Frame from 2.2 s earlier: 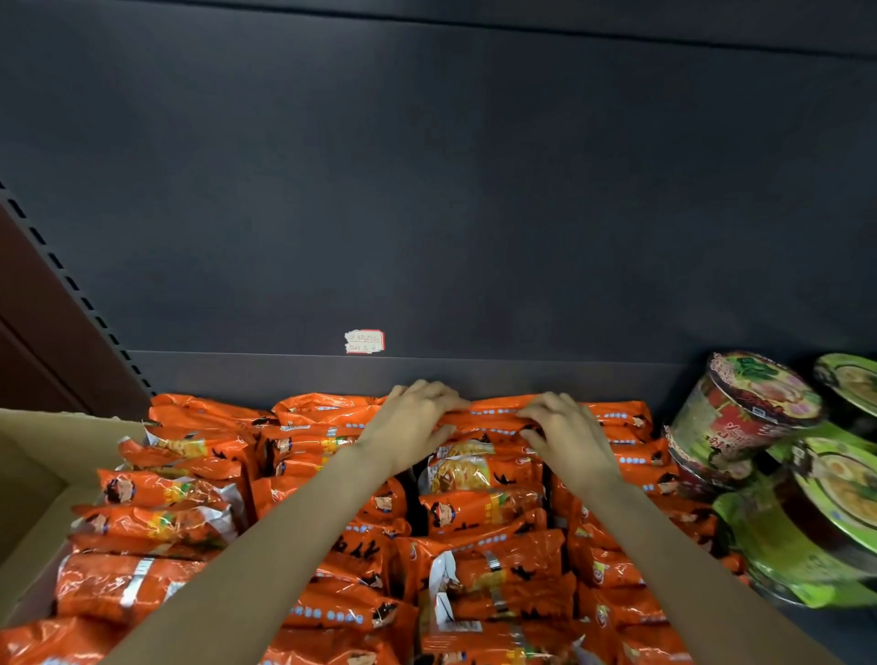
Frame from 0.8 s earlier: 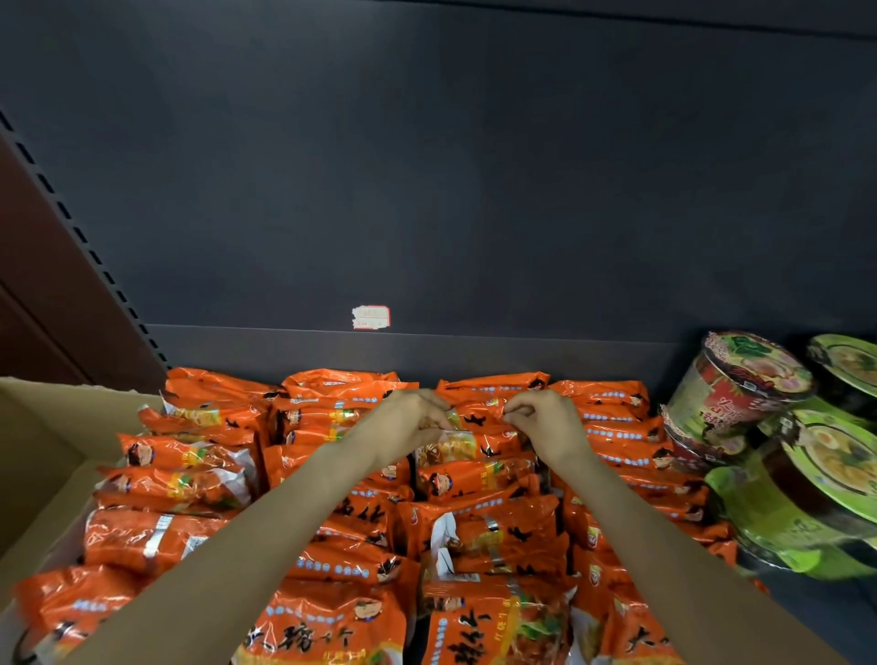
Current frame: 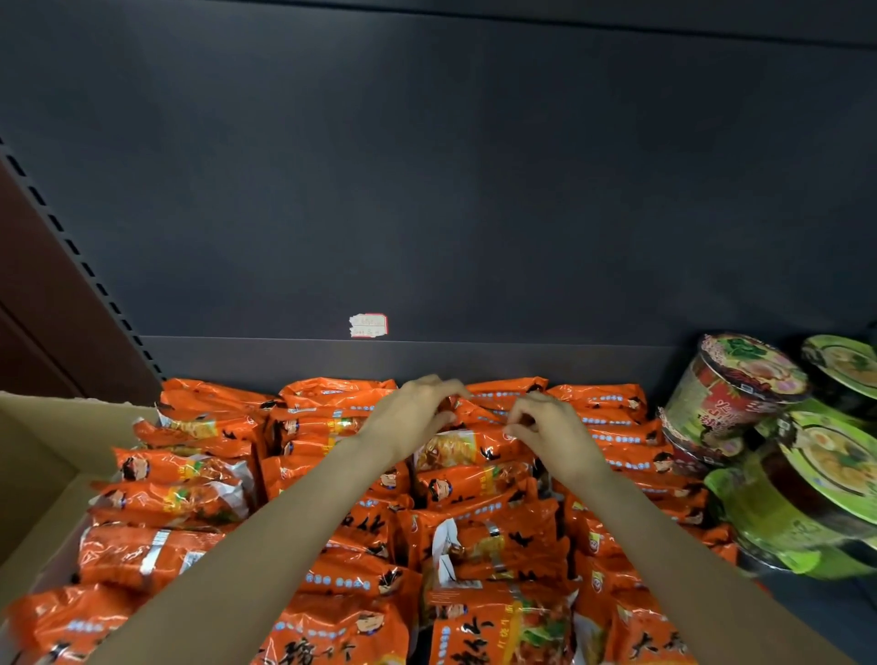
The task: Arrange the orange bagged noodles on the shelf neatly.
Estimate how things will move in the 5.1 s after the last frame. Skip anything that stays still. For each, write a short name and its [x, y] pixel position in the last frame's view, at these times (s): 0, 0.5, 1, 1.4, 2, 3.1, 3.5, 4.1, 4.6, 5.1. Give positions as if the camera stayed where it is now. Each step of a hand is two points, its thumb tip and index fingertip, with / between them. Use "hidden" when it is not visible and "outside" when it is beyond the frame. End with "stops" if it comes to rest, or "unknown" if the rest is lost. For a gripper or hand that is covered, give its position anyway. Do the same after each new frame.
orange noodle bag: [473, 446] [482, 440] [478, 436] [472, 435] [480, 442] [492, 441] [493, 444] hidden hidden hidden
orange noodle bag: [476, 483] [476, 483] [476, 483] [476, 483] [476, 483] [476, 483] [494, 481] [491, 476] [491, 473] [492, 467]
left hand: [453, 413]/[470, 391] [463, 412]/[441, 438] [452, 418]/[463, 404] [446, 412]/[470, 389] [447, 432]/[452, 409] [467, 423]/[471, 385] [455, 474]/[453, 440] [473, 456]/[476, 418] [476, 448]/[489, 432] [439, 480]/[448, 456]
right hand: [505, 428]/[508, 428] [511, 407]/[511, 405] [510, 414]/[509, 400] [522, 435]/[514, 419] [515, 435]/[506, 406] [516, 441]/[525, 382] [540, 463]/[529, 446] [528, 457]/[525, 445] [530, 455]/[519, 415] [533, 466]/[526, 447]

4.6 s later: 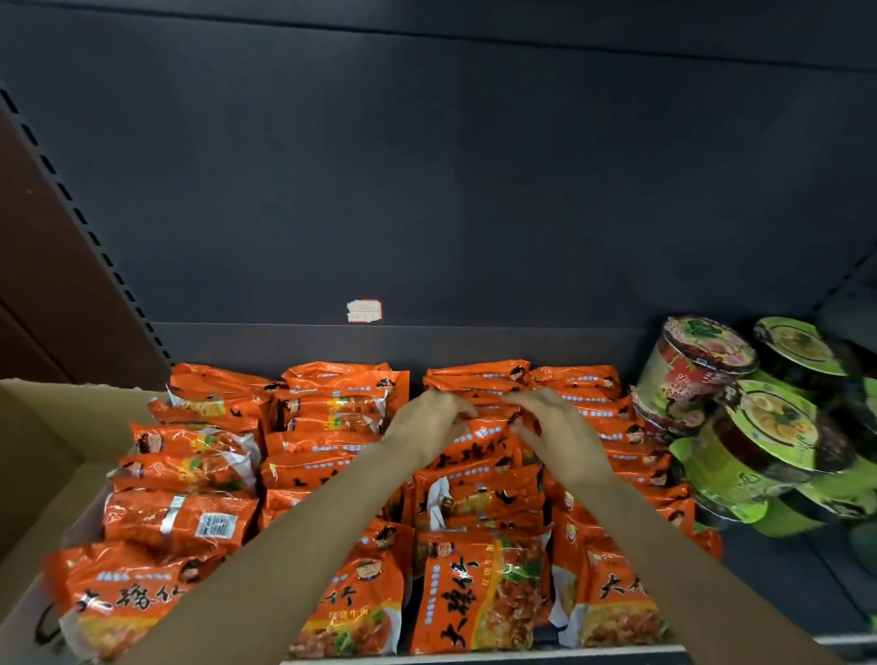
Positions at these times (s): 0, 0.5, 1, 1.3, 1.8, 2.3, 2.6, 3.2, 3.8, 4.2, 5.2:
orange noodle bag: [481, 592] [481, 592] [481, 592] [481, 592] [480, 583] [480, 561] [485, 592] stops
orange noodle bag: [469, 472] [467, 464] [473, 466] [482, 465] [487, 467] [487, 467] [487, 467] [487, 467] hidden hidden hidden
orange noodle bag: [484, 494] [484, 494] [484, 494] [484, 494] [485, 492] [479, 481] [490, 488] [491, 505] [485, 495] [479, 491] [476, 468]
left hand: [464, 421]/[475, 407] [430, 449]/[438, 429] [434, 461]/[436, 443] [447, 456]/[450, 431] [450, 586]/[465, 469] [450, 548]/[458, 465] [461, 564]/[483, 494] [473, 557]/[489, 521] [455, 496]/[460, 489] [462, 487]/[477, 460] [430, 486]/[447, 450]
right hand: [512, 424]/[502, 390] [515, 436]/[509, 421] [498, 457]/[488, 438] [518, 445]/[509, 443] [512, 589]/[495, 467] [509, 550]/[497, 462] [525, 522]/[512, 448] [523, 476]/[511, 471] [510, 486]/[511, 486] [513, 475]/[484, 456] [495, 466]/[494, 434]

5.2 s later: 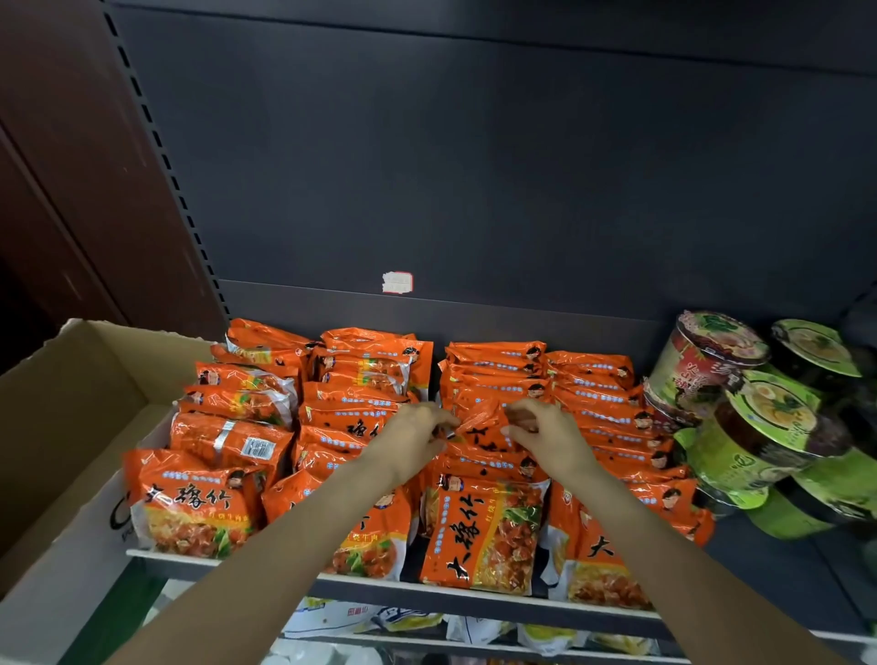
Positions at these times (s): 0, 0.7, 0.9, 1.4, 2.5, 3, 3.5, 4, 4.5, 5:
orange noodle bag: [482, 535] [482, 535] [482, 535] [480, 533] [482, 533] [483, 507] [500, 504] [492, 501] [494, 505] [498, 505]
orange noodle bag: [485, 465] [480, 456] [480, 455] [473, 459] [487, 467] [488, 453] [501, 447] [494, 447] [498, 451] [500, 457]
left hand: [441, 437]/[460, 409] [438, 442]/[455, 413] [441, 437]/[458, 421] [448, 476]/[454, 430] [451, 508]/[460, 423] [461, 500]/[461, 404] [470, 485]/[471, 419] [477, 457]/[466, 403] [481, 454]/[465, 403] [486, 417]/[465, 375]
right hand: [502, 428]/[504, 401] [510, 452]/[504, 431] [515, 446]/[511, 445] [491, 484]/[477, 459] [501, 530]/[501, 465] [522, 522]/[522, 464] [519, 486]/[524, 420] [516, 499]/[519, 420] [504, 491]/[521, 416] [504, 429]/[521, 375]

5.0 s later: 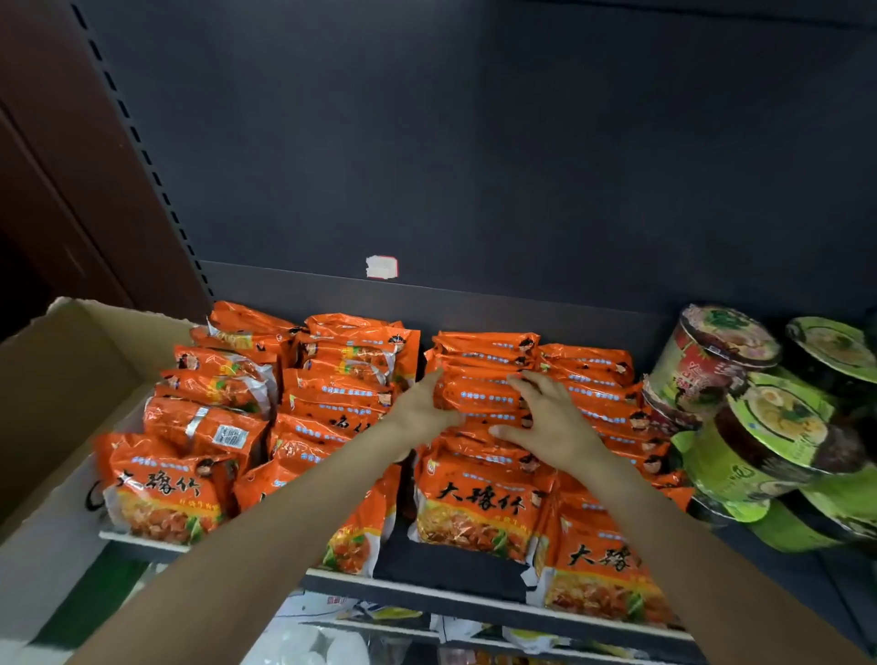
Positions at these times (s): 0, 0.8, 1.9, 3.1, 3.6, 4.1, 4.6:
orange noodle bag: hidden [363, 358] [363, 358] [363, 358] [362, 352] [353, 344] [362, 340]
left hand: [468, 413]/[450, 367] [353, 356]/[356, 335] [322, 347]/[341, 337] [325, 340]/[345, 332] [312, 322]/[327, 311] [335, 330]/[346, 313] [323, 335]/[331, 336]
right hand: [487, 425]/[510, 368] [429, 363]/[431, 329] [416, 319]/[408, 320] [382, 339]/[383, 317] [404, 347]/[396, 351] [363, 333]/[366, 321] [384, 340]/[384, 345]

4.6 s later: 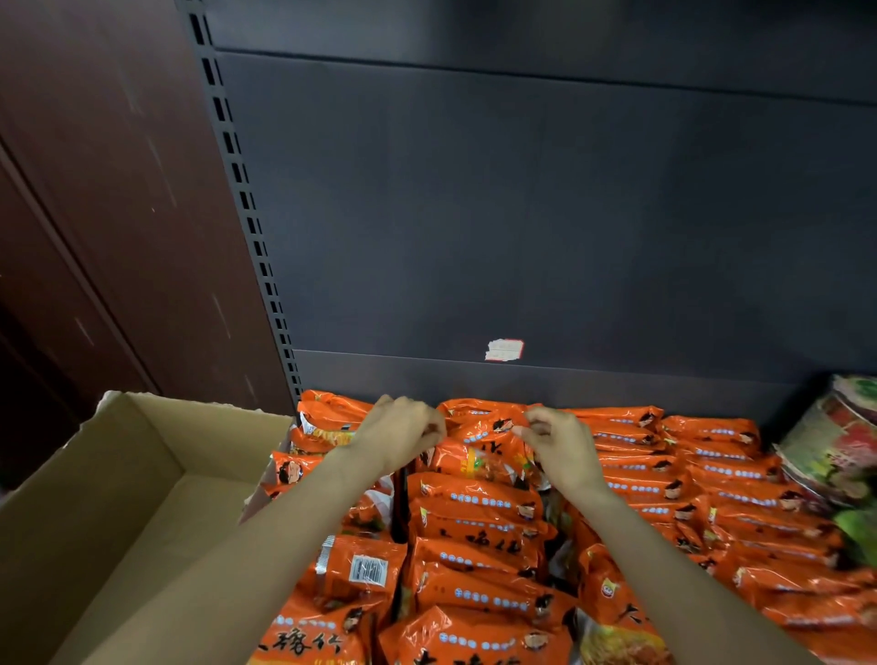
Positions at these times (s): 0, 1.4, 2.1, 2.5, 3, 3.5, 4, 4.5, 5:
orange noodle bag: [476, 643] [476, 643] [476, 643] [476, 643] [476, 643] [476, 643] [476, 643] [489, 655] [495, 657]
orange noodle bag: [480, 462] [497, 470] [496, 467] hidden hidden hidden hidden hidden hidden
left hand: [443, 429]/[447, 427] [466, 458]/[479, 447] [439, 478]/[455, 450] [409, 466]/[426, 461] [455, 535]/[453, 489] [456, 601]/[458, 510] [464, 634]/[476, 527] outside/[456, 605] [467, 664]/[472, 616]
right hand: [512, 430]/[522, 439] [521, 449]/[511, 430] [517, 495]/[509, 465] [525, 481]/[523, 478] [507, 525]/[506, 491] [508, 557]/[506, 533] [540, 554]/[533, 536] [530, 613]/[525, 558] [565, 588]/[543, 564]

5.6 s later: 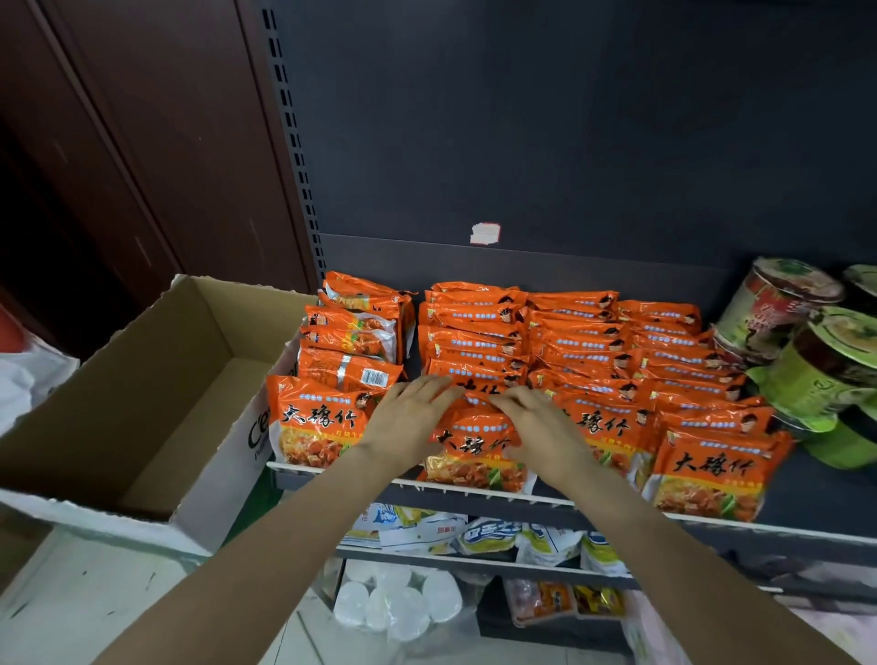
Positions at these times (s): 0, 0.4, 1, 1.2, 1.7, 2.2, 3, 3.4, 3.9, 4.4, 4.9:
orange noodle bag: [476, 447] [465, 430] [473, 432] [476, 433] [482, 448] stops
left hand: [445, 439]/[464, 378] [443, 411]/[451, 367] [457, 419]/[433, 346] [458, 390]/[433, 334] [452, 323]/[440, 271] [453, 325]/[446, 282] [337, 296]/[351, 285] [329, 307]/[348, 299] [325, 311]/[343, 302] [328, 306]/[333, 285] [319, 298]/[319, 298]
right hand: [499, 447]/[486, 385] [497, 434]/[486, 384] [500, 426]/[503, 349] [489, 425]/[502, 348] [477, 324]/[497, 283] [469, 324]/[486, 289] [373, 295]/[385, 280] [388, 286]/[391, 283] [413, 291]/[409, 292] [378, 306]/[378, 296] [392, 291]/[390, 290]

